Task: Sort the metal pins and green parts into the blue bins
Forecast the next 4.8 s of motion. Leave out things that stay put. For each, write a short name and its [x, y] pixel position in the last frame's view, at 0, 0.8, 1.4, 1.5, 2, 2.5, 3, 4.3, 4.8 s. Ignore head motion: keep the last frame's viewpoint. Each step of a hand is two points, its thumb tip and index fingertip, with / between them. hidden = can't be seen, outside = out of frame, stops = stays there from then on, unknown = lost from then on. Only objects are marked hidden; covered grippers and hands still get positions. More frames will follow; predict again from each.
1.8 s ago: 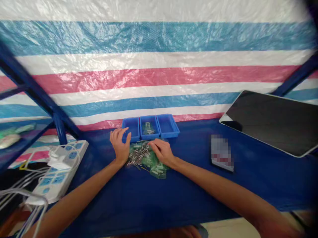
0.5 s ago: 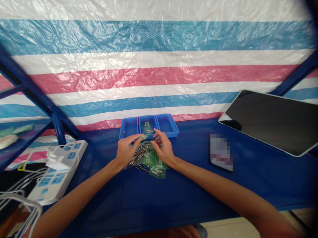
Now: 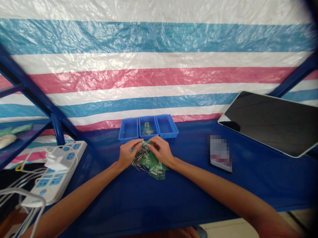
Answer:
small green plastic bag of parts: [145, 144] [144, 142] [144, 144] [145, 144] [143, 142] [142, 143] [148, 129] [147, 132] [147, 132]
left hand: [141, 145]/[143, 141] [140, 145]/[140, 145] [142, 147]/[143, 146] [142, 146]/[144, 146] [139, 144]/[141, 141] [135, 144]/[135, 137] [131, 142]/[134, 138] [143, 146]/[144, 142] [142, 144]/[142, 144]
right hand: [149, 146]/[148, 145] [153, 144]/[147, 138] [152, 145]/[150, 145] [151, 146]/[149, 143] [151, 146]/[148, 139] [150, 144]/[144, 142] [153, 133]/[151, 128] [152, 140]/[153, 138] [151, 142]/[151, 143]

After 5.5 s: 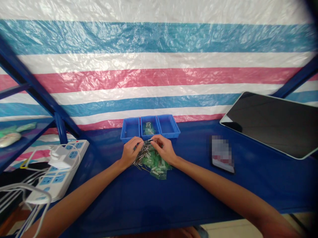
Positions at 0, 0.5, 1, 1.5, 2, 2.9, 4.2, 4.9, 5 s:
left hand: [143, 144]/[144, 144] [143, 145]/[144, 145] [140, 145]/[144, 143] [142, 144]/[145, 137] [144, 147]/[145, 141] [135, 136]/[137, 130] [143, 149]/[144, 144] [140, 146]/[142, 141] [141, 147]/[142, 139]
right hand: [152, 143]/[152, 141] [153, 143]/[152, 146] [152, 144]/[153, 149] [152, 144]/[154, 149] [150, 148]/[148, 148] [153, 144]/[150, 145] [151, 143]/[152, 144] [151, 145]/[150, 143] [152, 144]/[153, 135]

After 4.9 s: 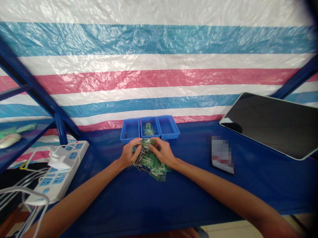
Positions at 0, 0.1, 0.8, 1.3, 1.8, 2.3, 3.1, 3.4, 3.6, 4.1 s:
small green plastic bag of parts: [146, 142] [147, 141] [146, 144] [146, 144] [146, 143] [145, 145] [148, 127] stops
right hand: [150, 146]/[149, 144] [151, 145]/[153, 135] [153, 147]/[148, 143] [152, 144]/[151, 144] [151, 146]/[150, 141] [153, 147]/[148, 143] [157, 129]/[158, 121] [157, 143]/[154, 141] [167, 146]/[159, 146] [159, 139]/[157, 140]

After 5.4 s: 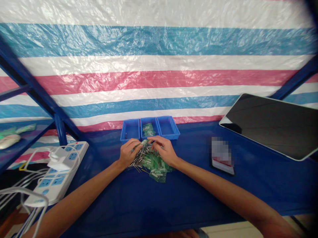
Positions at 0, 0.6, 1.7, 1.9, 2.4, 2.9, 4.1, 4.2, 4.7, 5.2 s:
left hand: [141, 147]/[142, 146] [141, 147]/[142, 145] [141, 157]/[143, 146] [142, 150]/[141, 144] [139, 149]/[139, 146] [139, 147]/[140, 149] [142, 148]/[141, 146] [142, 148]/[141, 146] [143, 149]/[145, 142] [141, 146]/[142, 145]
right hand: [153, 143]/[148, 140] [151, 145]/[148, 137] [151, 147]/[149, 146] [151, 147]/[149, 142] [153, 146]/[145, 143] [153, 145]/[146, 143] [149, 148]/[148, 143] [149, 148]/[147, 144] [151, 146]/[153, 138] [155, 142]/[150, 139]

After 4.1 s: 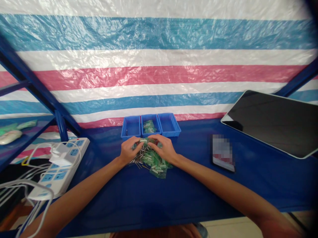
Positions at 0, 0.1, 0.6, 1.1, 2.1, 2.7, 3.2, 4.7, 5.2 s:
small green plastic bag of parts: [144, 141] [144, 142] [146, 140] [147, 140] [145, 138] [150, 127] stops
left hand: [142, 144]/[142, 143] [142, 144]/[141, 143] [143, 145]/[145, 139] [141, 143]/[143, 141] [139, 142]/[138, 133] [137, 140]/[140, 139] [137, 141]/[140, 142] [141, 143]/[142, 145] [141, 142]/[141, 143]
right hand: [150, 144]/[148, 140] [149, 145]/[148, 140] [151, 142]/[154, 134] [155, 139]/[151, 136] [149, 143]/[149, 144] [152, 143]/[150, 142] [151, 148]/[147, 145] [149, 142]/[148, 143] [149, 143]/[147, 140]

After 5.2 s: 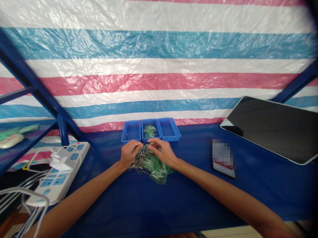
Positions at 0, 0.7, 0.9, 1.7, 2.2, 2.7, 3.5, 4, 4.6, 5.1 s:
left hand: [141, 146]/[142, 147] [141, 148]/[142, 149] [143, 149]/[143, 149] [141, 148]/[142, 148] [143, 148]/[144, 142] [146, 151]/[145, 143] [141, 148]/[141, 153] [144, 150]/[144, 145] [141, 149]/[145, 146] [141, 147]/[144, 143]
right hand: [149, 148]/[147, 144] [149, 150]/[148, 148] [150, 148]/[150, 151] [154, 144]/[151, 145] [153, 147]/[149, 145] [152, 148]/[150, 149] [151, 150]/[150, 151] [152, 148]/[150, 151] [152, 148]/[148, 147] [156, 143]/[151, 143]

